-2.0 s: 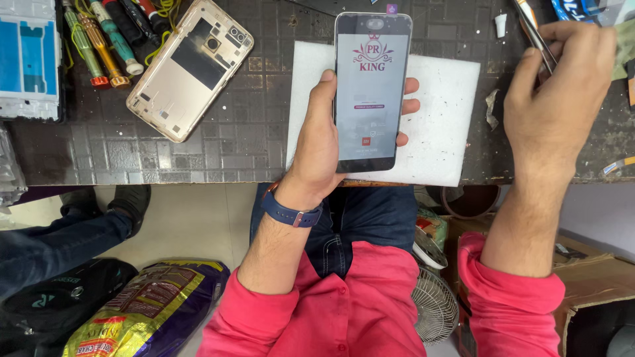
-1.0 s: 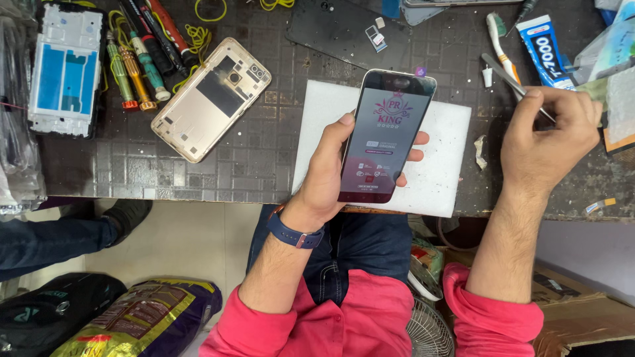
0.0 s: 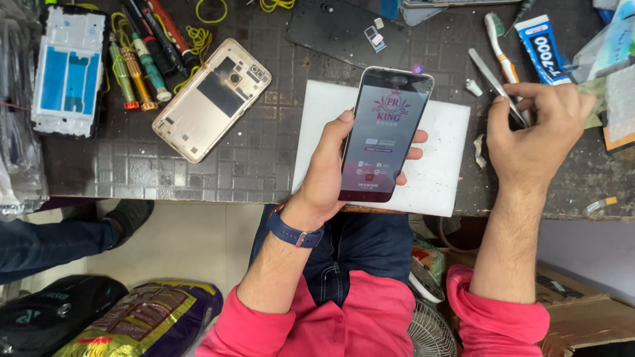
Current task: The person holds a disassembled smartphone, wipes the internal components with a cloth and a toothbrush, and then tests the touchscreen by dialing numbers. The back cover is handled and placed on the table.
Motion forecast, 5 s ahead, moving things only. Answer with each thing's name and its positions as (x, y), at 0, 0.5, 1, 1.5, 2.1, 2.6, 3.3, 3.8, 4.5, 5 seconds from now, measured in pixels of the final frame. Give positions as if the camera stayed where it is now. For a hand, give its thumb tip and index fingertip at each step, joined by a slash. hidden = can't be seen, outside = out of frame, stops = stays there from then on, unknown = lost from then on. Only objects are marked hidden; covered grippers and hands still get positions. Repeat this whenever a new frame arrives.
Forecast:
smartphone without back cover: (385, 135) (384, 133) (380, 134) (380, 131) (379, 131) (378, 129) (365, 131) (407, 123) (423, 127) (423, 128)
metal tweezers: (498, 87) (498, 85) (495, 89) (491, 86) (495, 86) (485, 85) (486, 98) stops
left hand: (347, 109)/(410, 110) (344, 111)/(408, 114) (343, 109)/(405, 110) (342, 107)/(403, 111) (342, 105)/(405, 107) (339, 107)/(401, 106) (342, 123)/(368, 119) (386, 150)/(374, 152) (387, 157)/(364, 148) (387, 155)/(363, 146)
right hand: (514, 112)/(510, 102) (516, 112)/(512, 108) (514, 112)/(512, 106) (511, 112)/(511, 109) (516, 110)/(516, 111) (503, 118)/(512, 111) (346, 198)/(382, 150) (438, 164)/(428, 145) (449, 169)/(434, 152) (456, 167)/(435, 154)

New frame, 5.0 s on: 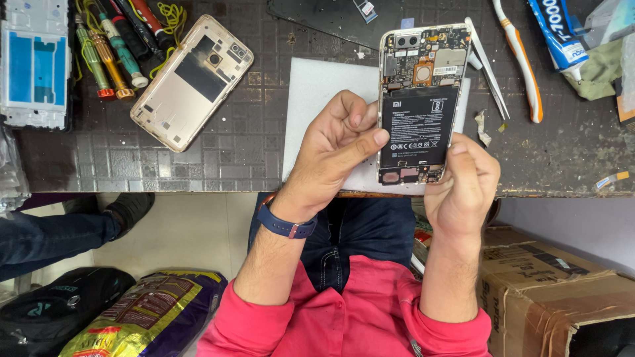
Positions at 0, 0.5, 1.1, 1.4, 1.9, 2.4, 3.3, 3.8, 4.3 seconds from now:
right hand: (458, 146)/(435, 133) (458, 148)/(434, 142) (459, 147)/(438, 144) (458, 147)/(436, 151) (456, 148)/(438, 141) (454, 146)/(435, 142) (451, 146)/(434, 138) (425, 149)/(424, 135) (426, 143)/(421, 129)

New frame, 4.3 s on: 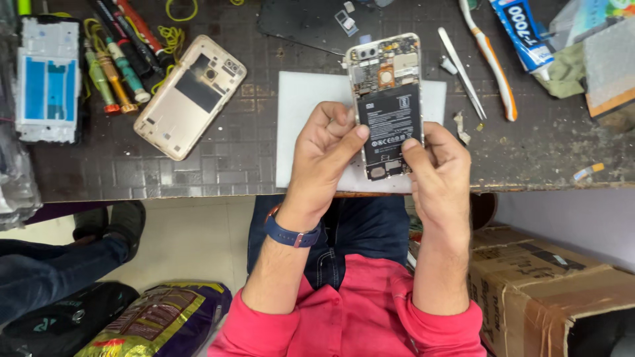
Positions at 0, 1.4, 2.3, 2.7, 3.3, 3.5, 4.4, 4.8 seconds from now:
right hand: (408, 140)/(403, 127) (412, 140)/(407, 129) (423, 144)/(413, 116) (425, 146)/(414, 116) (425, 146)/(414, 119) stops

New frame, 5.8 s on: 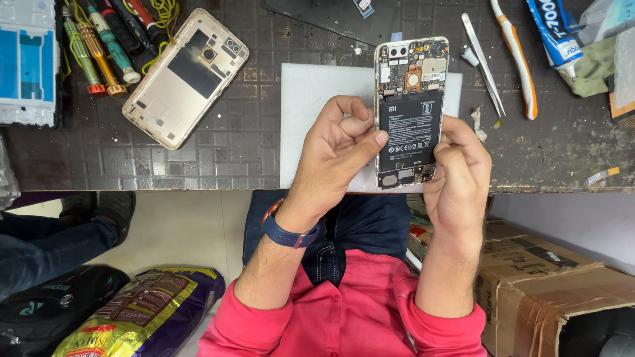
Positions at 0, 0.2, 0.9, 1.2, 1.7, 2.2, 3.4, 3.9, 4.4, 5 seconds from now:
gold phone back cover: (186, 79) (186, 79) (186, 79) (186, 79) (186, 79) (186, 79) (183, 77) (142, 71) (105, 71) (121, 71)
left hand: (381, 137)/(369, 118) (381, 134)/(370, 115) (375, 127)/(369, 96) (373, 126)/(366, 95) (376, 127)/(369, 96) (380, 131)/(379, 111) (184, 144)/(175, 146) (91, 143)/(95, 146) (60, 141)/(107, 130) (92, 140)/(132, 126)
right hand: (441, 144)/(428, 121) (439, 147)/(433, 119) (438, 152)/(432, 124) (435, 151)/(429, 125) (425, 146)/(427, 123) (417, 141)/(419, 116) (420, 135)/(419, 113) stops

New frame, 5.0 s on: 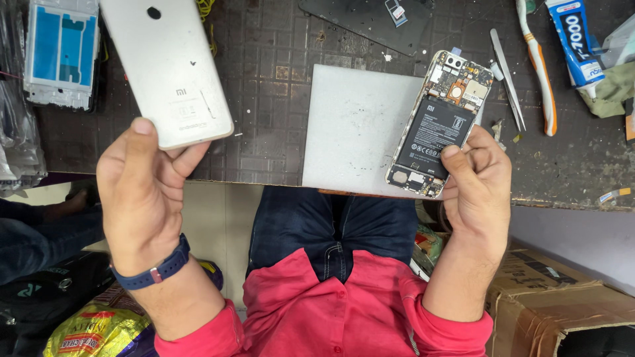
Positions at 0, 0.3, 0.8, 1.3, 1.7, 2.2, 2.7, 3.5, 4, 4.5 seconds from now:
smartphone without back cover: (440, 125) (440, 126) (425, 130) (421, 128) stops
gold phone back cover: (167, 58) (159, 70) (161, 106) (159, 126) (171, 120) (195, 92) (197, 90) (155, 103) (155, 106) (183, 101)
left hand: (138, 122)/(173, 112) (179, 134)/(184, 141) (175, 172)/(193, 167) (135, 190)/(153, 152) (160, 185)/(171, 162) (196, 157)/(204, 159) (212, 156)/(214, 151) (165, 163)/(168, 164) (158, 169)/(160, 170) (186, 162)/(185, 155)
right hand: (448, 147)/(448, 124) (447, 146)/(447, 125) (430, 145)/(442, 114) (421, 143)/(453, 106) (418, 147)/(453, 122) (374, 144)/(395, 117) (264, 130)/(269, 112) (274, 102)/(264, 86) (246, 139)/(246, 126) (298, 133)/(302, 123)

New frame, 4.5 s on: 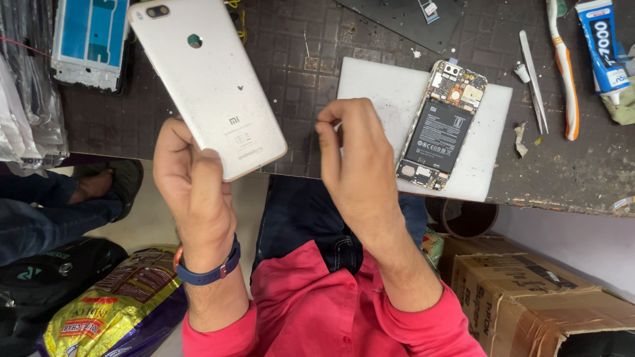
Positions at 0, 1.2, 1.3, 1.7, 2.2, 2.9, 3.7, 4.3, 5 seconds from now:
gold phone back cover: (208, 87) (263, 87) (264, 85) (269, 99) (279, 100) (284, 103) (286, 81) (275, 87) (295, 116)
left hand: (209, 149)/(210, 141) (265, 154)/(258, 142) (265, 148)/(259, 141) (223, 52)/(214, 33) (213, 46)/(221, 37) (180, 54)/(230, 20) (284, 113)/(287, 85) (275, 106)/(273, 96) (280, 134)/(288, 115)
right hand: (323, 125)/(329, 115) (315, 144)/(314, 144) (316, 144)/(314, 144) (322, 157)/(322, 155) (333, 153)/(333, 153) (339, 156)/(336, 155) (338, 159)/(329, 158) (376, 150)/(375, 141) (380, 116)/(353, 72)

